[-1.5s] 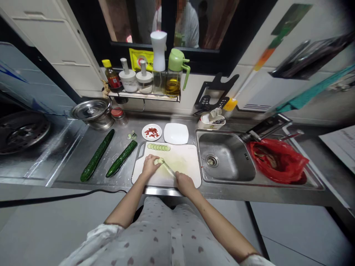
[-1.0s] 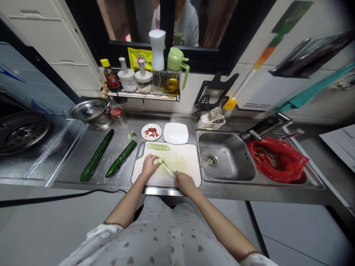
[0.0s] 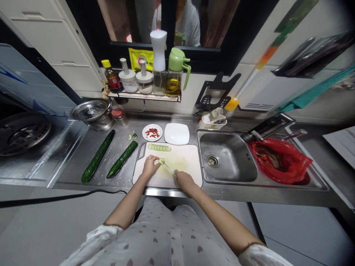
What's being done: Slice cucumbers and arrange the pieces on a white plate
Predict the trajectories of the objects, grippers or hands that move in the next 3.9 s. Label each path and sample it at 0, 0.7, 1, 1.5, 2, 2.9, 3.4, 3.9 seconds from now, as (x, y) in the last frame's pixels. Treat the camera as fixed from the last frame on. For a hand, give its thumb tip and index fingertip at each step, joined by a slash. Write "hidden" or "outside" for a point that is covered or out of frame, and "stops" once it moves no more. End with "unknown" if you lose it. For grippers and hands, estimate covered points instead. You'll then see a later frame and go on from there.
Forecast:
kitchen knife: (171, 171) (171, 169) (170, 169) (173, 168) (182, 164) stops
cucumber slice: (162, 161) (162, 161) (162, 161) (162, 160) (162, 162) (150, 152) stops
left hand: (159, 162)/(159, 160) (159, 162)/(159, 159) (159, 162)/(159, 159) (159, 162)/(159, 158) (159, 161)/(160, 159) (146, 152)/(147, 152) (167, 150)/(166, 146) (165, 150)/(168, 148)
right hand: (180, 177)/(176, 176) (179, 174)/(175, 173) (178, 173)/(174, 172) (181, 172)/(178, 172) (187, 172)/(187, 171) stops

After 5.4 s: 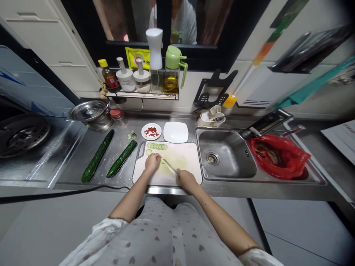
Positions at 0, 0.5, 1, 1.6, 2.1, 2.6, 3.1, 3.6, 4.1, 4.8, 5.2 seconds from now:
kitchen knife: (173, 169) (172, 168) (171, 167) (172, 166) (172, 165) (181, 160) stops
cucumber slice: (162, 160) (162, 160) (162, 160) (162, 160) (162, 160) (163, 160) (164, 160) (153, 156) (149, 155) stops
left hand: (158, 158)/(160, 158) (158, 158)/(161, 158) (158, 158)/(161, 158) (158, 158)/(161, 158) (158, 158)/(161, 158) (161, 160)/(161, 157) (161, 160)/(162, 160) (149, 156)/(150, 155) (145, 155)/(147, 154) (164, 147)/(164, 144) (161, 149)/(163, 147)
right hand: (180, 176)/(178, 174) (181, 175)/(177, 174) (179, 174)/(176, 172) (180, 172)/(177, 171) (181, 168)/(178, 168) (186, 169)/(184, 166) stops

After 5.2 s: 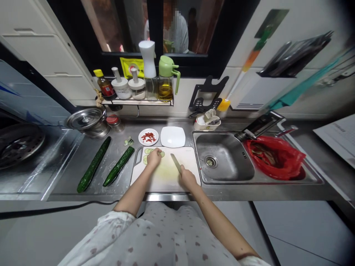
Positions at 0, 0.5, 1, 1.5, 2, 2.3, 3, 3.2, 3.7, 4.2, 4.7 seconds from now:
kitchen knife: (177, 165) (177, 165) (172, 173) (172, 174) (170, 173) (170, 172) (169, 172) (169, 171) (168, 169) (170, 169) (178, 167)
cucumber slice: (162, 154) (162, 164) stops
left hand: (159, 154)/(160, 152) (158, 164)/(160, 161) stops
right hand: (183, 175)/(180, 169) (183, 174)/(180, 169) (181, 183)/(177, 179) (181, 184)/(176, 179) (180, 181)/(175, 177) (179, 180)/(174, 175) (177, 178)/(173, 174) (178, 178)/(173, 174) (178, 174)/(173, 172) (178, 174)/(174, 172) (185, 177)/(183, 173)

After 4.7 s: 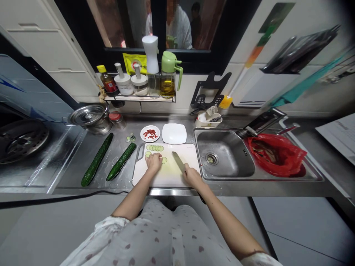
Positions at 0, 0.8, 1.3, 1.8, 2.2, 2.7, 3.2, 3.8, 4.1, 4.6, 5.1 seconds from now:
kitchen knife: (180, 163) (181, 158) (182, 159) (181, 159) (181, 159) (181, 159) (181, 159) (180, 159) (175, 166) (174, 168) (174, 169)
cucumber slice: (164, 160) (162, 160) (149, 159) (147, 159) hidden hidden hidden (147, 159) stops
cucumber slice: (161, 149) (161, 149) (161, 149) (161, 149) (161, 149) (161, 149) (163, 155) (164, 159) stops
left hand: (160, 158)/(161, 157) (159, 160)/(160, 161) (146, 159)/(146, 159) (144, 159)/(145, 159) (151, 153)/(151, 150) (160, 150)/(160, 147) (160, 152)/(164, 152) (163, 162)/(161, 158) stops
right hand: (186, 173)/(184, 169) (186, 168)/(184, 165) (185, 169)/(184, 164) (185, 168)/(184, 164) (185, 168)/(184, 164) (185, 169)/(183, 164) (185, 169)/(184, 163) (186, 169)/(183, 164) (184, 175)/(180, 171) (182, 178)/(178, 174) (182, 177)/(178, 173)

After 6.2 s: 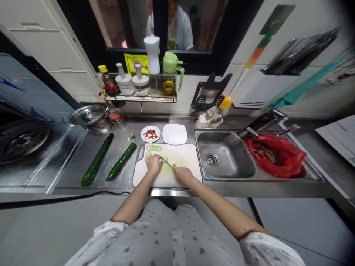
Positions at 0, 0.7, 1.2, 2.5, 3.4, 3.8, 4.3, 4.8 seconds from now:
kitchen knife: (170, 166) (181, 161) stops
cucumber slice: (165, 160) (165, 159) (163, 163) (148, 162) hidden hidden hidden hidden
cucumber slice: (159, 149) (159, 149) (159, 149) (159, 149) (159, 149) (159, 148) (162, 152) (166, 160)
left hand: (162, 161)/(162, 159) (163, 160)/(162, 158) (160, 163)/(162, 161) (145, 162)/(145, 161) (158, 150)/(157, 146) (158, 150)/(158, 146) (159, 153)/(160, 150) (162, 159)/(163, 157)
right hand: (179, 171)/(175, 169) (186, 170)/(185, 167) (186, 169)/(184, 165) stops

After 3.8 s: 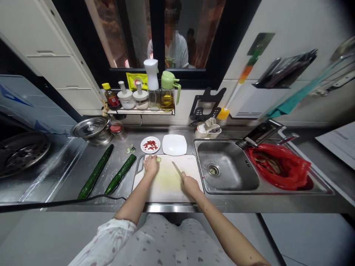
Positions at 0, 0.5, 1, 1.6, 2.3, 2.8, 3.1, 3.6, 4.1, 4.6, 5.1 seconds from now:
kitchen knife: (179, 171) (179, 172) (179, 171) (174, 181) (174, 180) (172, 179) (171, 179) (171, 177) (171, 177) (176, 178) (183, 171)
cucumber slice: (159, 159) (161, 164) (165, 171) stops
left hand: (157, 162)/(157, 157) (158, 164)/(159, 162) (162, 171)/(162, 169) (160, 168)/(161, 169) (160, 169)/(161, 168) (160, 168)/(161, 168) (160, 168)/(161, 168) (160, 168)/(161, 168) (160, 168)/(161, 168) (160, 168)/(161, 168) (163, 170)/(162, 168)
right hand: (185, 182)/(183, 176) (185, 182)/(182, 176) (186, 182)/(183, 176) (182, 190)/(179, 186) (182, 189)/(178, 185) (181, 186)/(176, 182) (180, 185)/(175, 182) (179, 183)/(175, 181) (180, 181)/(176, 179) (186, 187)/(181, 184) (187, 182)/(186, 178)

